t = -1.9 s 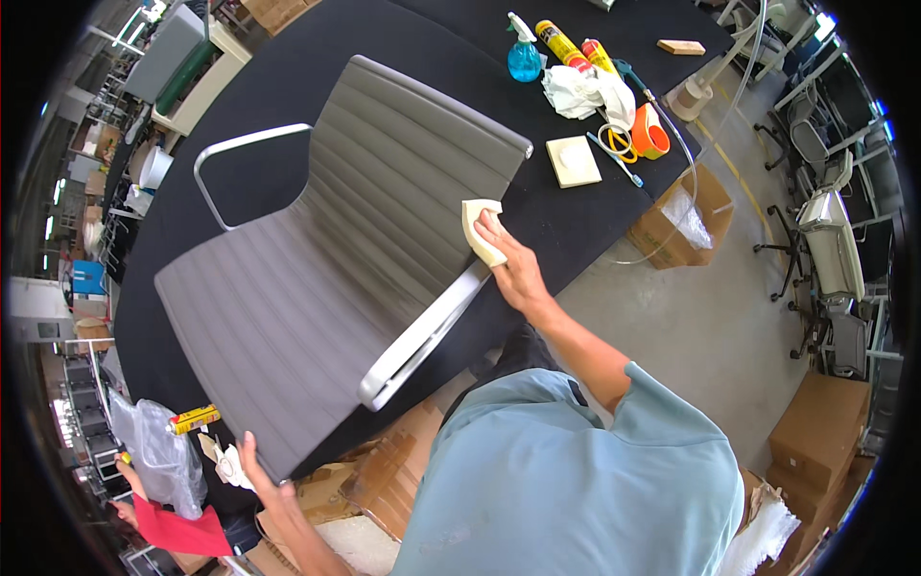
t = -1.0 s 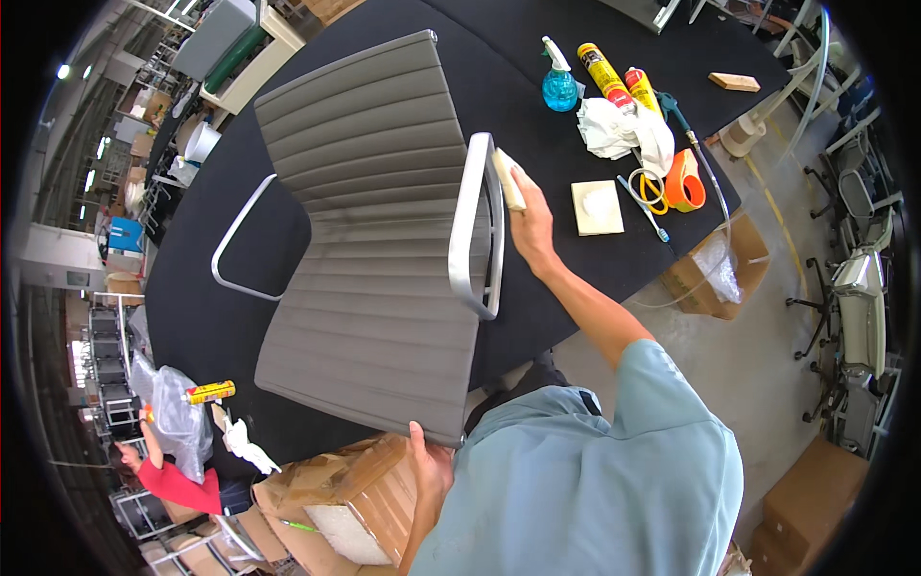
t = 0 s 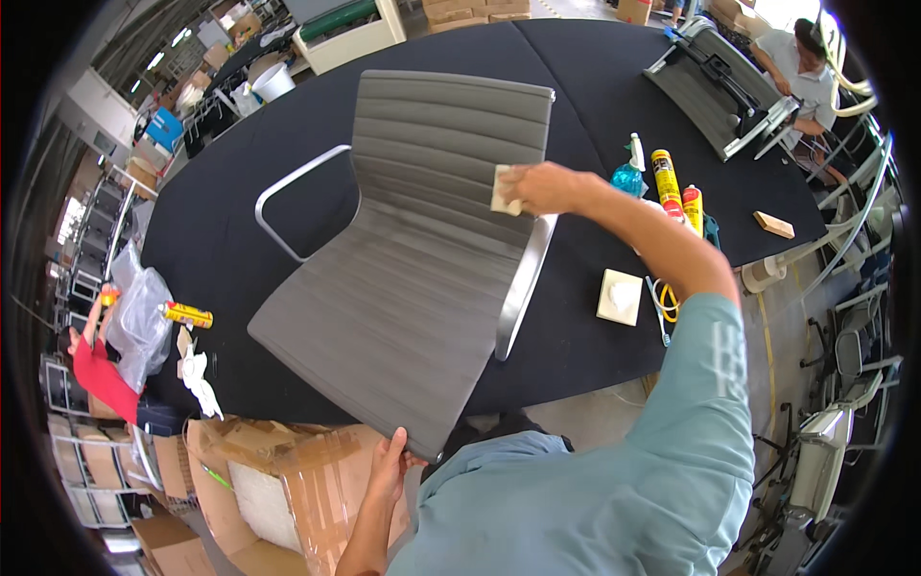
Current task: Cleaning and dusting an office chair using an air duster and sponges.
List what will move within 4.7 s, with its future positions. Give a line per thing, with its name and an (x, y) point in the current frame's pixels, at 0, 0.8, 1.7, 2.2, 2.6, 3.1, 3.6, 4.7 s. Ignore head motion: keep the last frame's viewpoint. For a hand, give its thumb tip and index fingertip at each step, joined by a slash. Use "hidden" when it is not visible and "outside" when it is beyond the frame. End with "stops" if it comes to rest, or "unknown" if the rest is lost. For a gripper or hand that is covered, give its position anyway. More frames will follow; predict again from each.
gray ribbed office chair with metal armrests: (420, 252) (418, 258) (425, 266) (397, 253) (388, 247) (380, 243) (409, 264) (402, 269)
cream rectangular sponge: (508, 189) (534, 168) (518, 278) (651, 200) (336, 116) (361, 232) (329, 391) (642, 293)
left hand: (399, 428)/(415, 432) (388, 434)/(405, 439) (413, 435)/(433, 439) (433, 448)/(439, 426) (319, 366)/(312, 349) (312, 359)/(310, 346) (299, 348)/(307, 338) (300, 381)/(308, 388)
right hand: (523, 203)/(508, 195) (553, 176)/(527, 153) (513, 291)/(509, 278) (661, 209)/(657, 202) (360, 124)/(328, 110) (358, 244)/(353, 240) (338, 405)/(330, 398) (643, 313)/(651, 283)

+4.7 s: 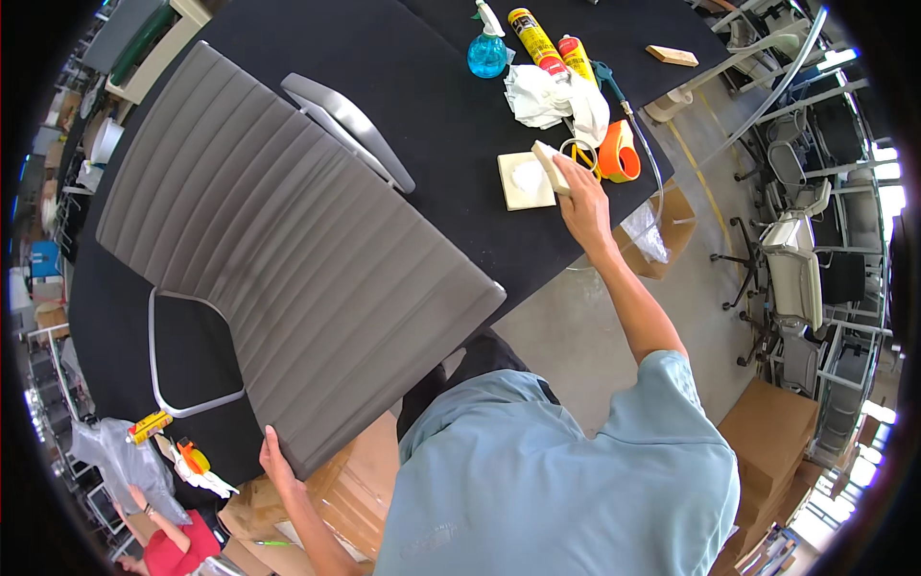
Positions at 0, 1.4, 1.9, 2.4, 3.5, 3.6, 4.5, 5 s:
gray ribbed office chair with metal armrests: (288, 259) (277, 262) (286, 268) (287, 275) (271, 262) (273, 256) (265, 247) (271, 241)
cream rectangular sponge: (551, 167) (490, 282) (379, 338) (356, 412) (373, 291) (416, 222) (269, 364) (299, 405)
left hand: (266, 427)/(278, 424) (292, 433)/(318, 425) (317, 432)/(341, 437) (312, 433)/(337, 433) (313, 435)/(337, 429) (318, 430)/(341, 429) (325, 426)/(347, 426) (326, 436)/(338, 411)
right hand: (561, 188)/(558, 154) (507, 280)/(499, 273) (391, 359)/(358, 341) (379, 425)/(341, 419) (384, 317)/(364, 285) (416, 251)/(400, 219) (295, 375)/(253, 371) (327, 417)/(286, 417)

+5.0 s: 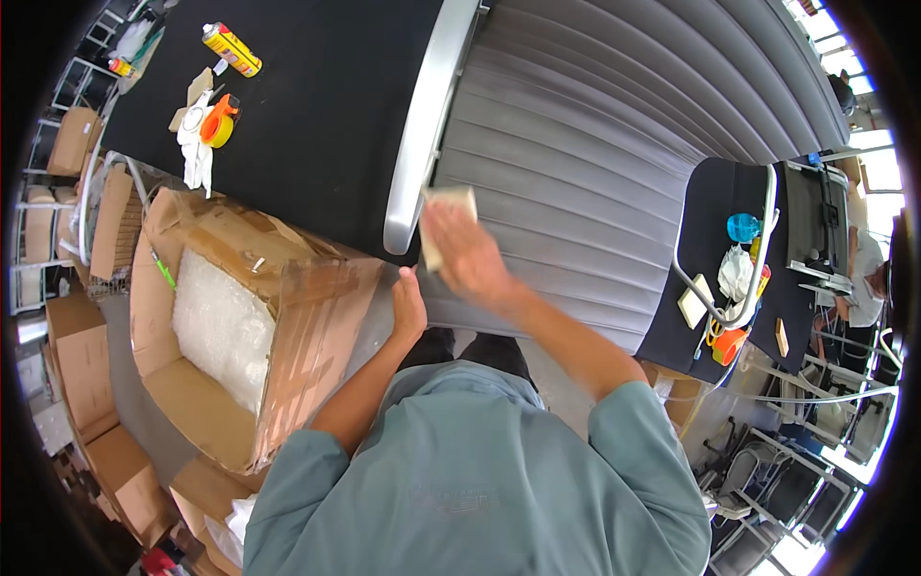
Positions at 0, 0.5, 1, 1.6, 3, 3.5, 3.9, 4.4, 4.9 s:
gray ribbed office chair with metal armrests: (590, 130) (586, 138) (568, 134) (542, 114) (570, 123) (579, 128) (584, 122) (579, 119) (581, 133)
cream rectangular sponge: (448, 223) (566, 223) (675, 219) (561, 282) (491, 238) (435, 253) (505, 198) (543, 189) (428, 265)
left hand: (401, 267)/(418, 261) (414, 264)/(415, 288) (406, 257)/(407, 282) (386, 244)/(385, 249) (401, 246)/(416, 268) (395, 257)/(422, 279) (414, 254)/(422, 283) (403, 257)/(411, 286) (402, 256)/(426, 267)
right hand: (445, 259)/(427, 215) (539, 236)/(561, 204) (650, 221)/(675, 206) (547, 302)/(563, 271) (487, 259)/(496, 232) (431, 278)/(427, 250) (500, 224)/(503, 185) (537, 215)/(537, 177) (435, 303)/(415, 268)

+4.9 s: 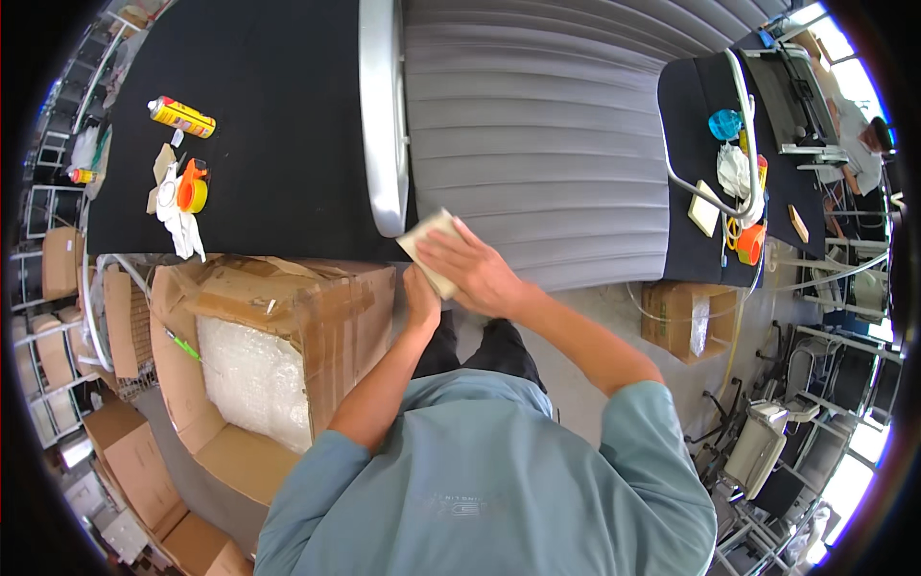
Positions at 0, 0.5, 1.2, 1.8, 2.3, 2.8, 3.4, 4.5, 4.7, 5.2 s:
cream rectangular sponge: (435, 249) (442, 221) (630, 239) (482, 257) (541, 254) (567, 237) (551, 202) (442, 224) (648, 208) (693, 197)
left hand: (407, 250)/(435, 255) (404, 244)/(433, 240) (395, 246)/(446, 241) (389, 233)/(415, 229) (410, 221)/(418, 230) (415, 186)/(409, 187) (403, 157)/(431, 162) (356, 245)/(390, 244) (377, 231)/(407, 229) (391, 186)/(395, 165)
right hand: (453, 284)/(422, 255) (445, 254)/(419, 219) (549, 260)/(568, 225) (492, 279)/(500, 238) (549, 273)/(569, 239) (570, 262)/(582, 222) (539, 236)/(546, 193) (471, 256)/(442, 240) (632, 232)/(632, 195) (668, 218)/(674, 183)

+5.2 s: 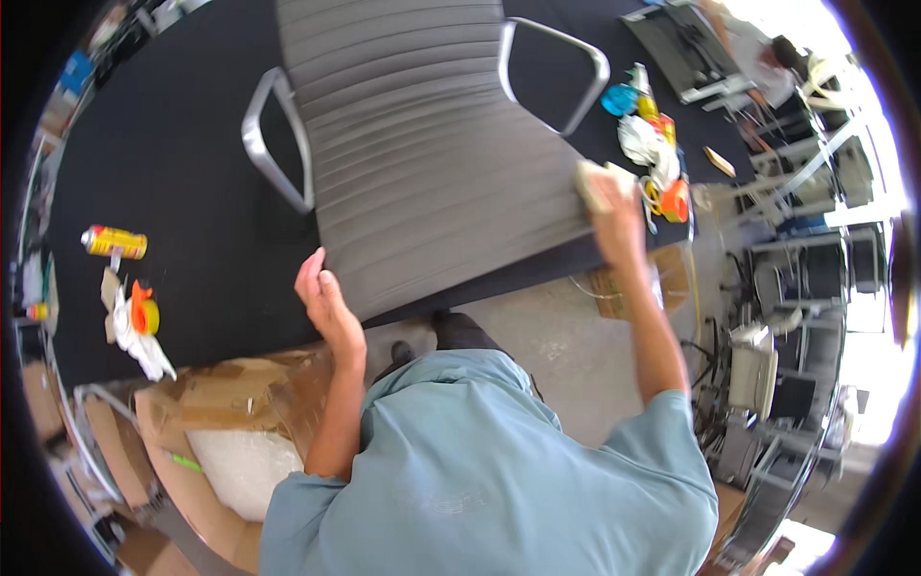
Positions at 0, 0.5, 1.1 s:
cream rectangular sponge: (602, 186) (329, 281) (312, 187)
left hand: (319, 274)/(318, 251) (309, 311)/(290, 283) (316, 302)/(316, 286)
right hand: (583, 213)/(580, 180) (362, 287)/(318, 279) (321, 190)/(309, 185)

